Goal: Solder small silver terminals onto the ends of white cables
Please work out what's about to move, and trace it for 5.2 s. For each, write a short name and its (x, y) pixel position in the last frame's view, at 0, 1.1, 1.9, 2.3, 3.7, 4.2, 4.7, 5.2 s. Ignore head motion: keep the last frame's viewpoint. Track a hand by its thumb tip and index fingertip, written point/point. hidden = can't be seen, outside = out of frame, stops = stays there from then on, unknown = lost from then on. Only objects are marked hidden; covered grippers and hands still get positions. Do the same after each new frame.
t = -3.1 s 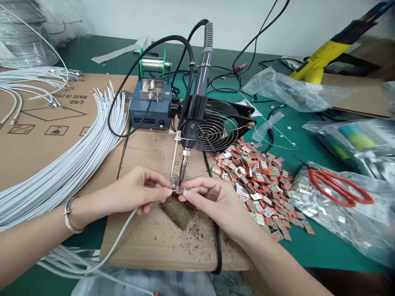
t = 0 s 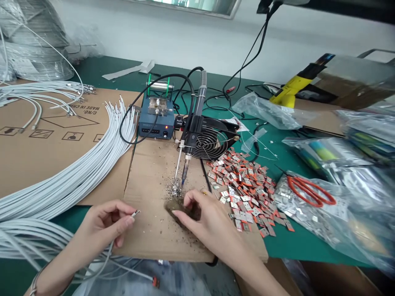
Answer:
white cable: (109, 256) (107, 256) (107, 257) (108, 258) (111, 254) (128, 231) (133, 227) (133, 224)
silver and orange terminal: hidden hidden hidden hidden (226, 200) (204, 196) (185, 190) (185, 189)
brown cleaning sponge: (178, 208) (193, 206) (193, 204) (195, 205) (179, 221) stops
left hand: (136, 217)/(134, 216) (132, 219)/(130, 217) (130, 220)/(128, 217) (130, 220)/(128, 217) (134, 214)/(132, 216) (173, 191)/(168, 195) (178, 193)/(177, 199) (179, 192)/(178, 198)
right hand: (178, 209)/(186, 209) (191, 200)/(190, 199) (195, 199)/(195, 200) (196, 200)/(193, 198) (223, 199)/(222, 202) (203, 198)/(201, 200) (181, 191)/(182, 189) (184, 190)/(184, 189)

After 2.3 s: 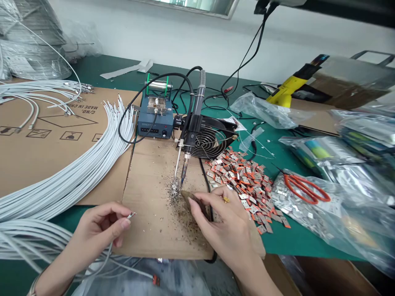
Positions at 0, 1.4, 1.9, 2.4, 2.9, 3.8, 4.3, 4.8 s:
white cable: (107, 257) (111, 253) (128, 230) (132, 226) (133, 223) stops
silver and orange terminal: hidden (224, 198) (203, 195) (183, 188) stops
brown cleaning sponge: (194, 203) (178, 219) stops
left hand: (129, 219)/(128, 216) (134, 213)/(131, 215) (172, 190)/(167, 193) (177, 192)/(176, 198) (178, 191)/(177, 197) (176, 190)/(177, 195) stops
right hand: (195, 198)/(192, 196) (222, 197)/(220, 200) (201, 196)/(199, 199) (180, 190)/(181, 188) (183, 189)/(183, 188) stops

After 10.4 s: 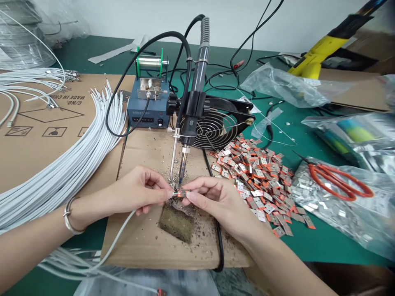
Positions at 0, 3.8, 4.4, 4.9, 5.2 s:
left hand: (175, 194)/(171, 200) outside/(184, 295) outside outside outside
right hand: (183, 196)/(182, 190) outside outside outside outside

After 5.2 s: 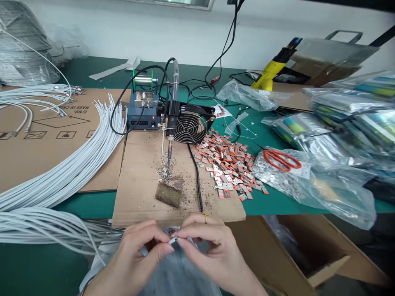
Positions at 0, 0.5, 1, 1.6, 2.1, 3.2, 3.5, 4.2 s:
white cable: (172, 241) (166, 233) (177, 233) (172, 231) (176, 227) (177, 239) (170, 263) (151, 260)
left hand: (169, 243)/(169, 252) (161, 234)/(162, 240) (176, 236)/(173, 246) (168, 231)/(167, 242) (174, 230)/(173, 240) (176, 238)/(179, 249) (183, 239)/(172, 247) (170, 235)/(171, 241)
right hand: (178, 237)/(170, 241) (173, 237)/(167, 232) (186, 220)/(190, 237) (173, 226)/(177, 237) (188, 216)/(188, 235) (179, 235)/(184, 242) (176, 232)/(184, 245) (191, 216)/(190, 218)

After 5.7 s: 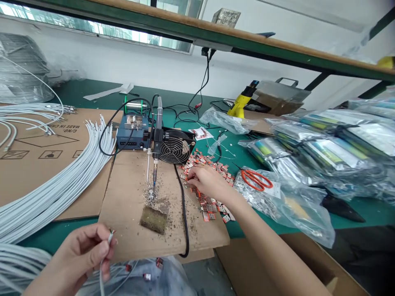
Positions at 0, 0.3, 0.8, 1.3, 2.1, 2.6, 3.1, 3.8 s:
white cable: (101, 278) (108, 259) (120, 237) (122, 235) (123, 231) stops
silver and orange terminal: hidden (187, 184) (178, 198) (158, 192) stops
left hand: (114, 242)/(108, 246) (132, 214)/(129, 218) (152, 197)/(149, 201) (153, 196)/(154, 198) (154, 192)/(150, 199) stops
right hand: (191, 180)/(190, 182) (191, 182)/(190, 184) (175, 199)/(176, 204) (154, 193)/(157, 191) stops

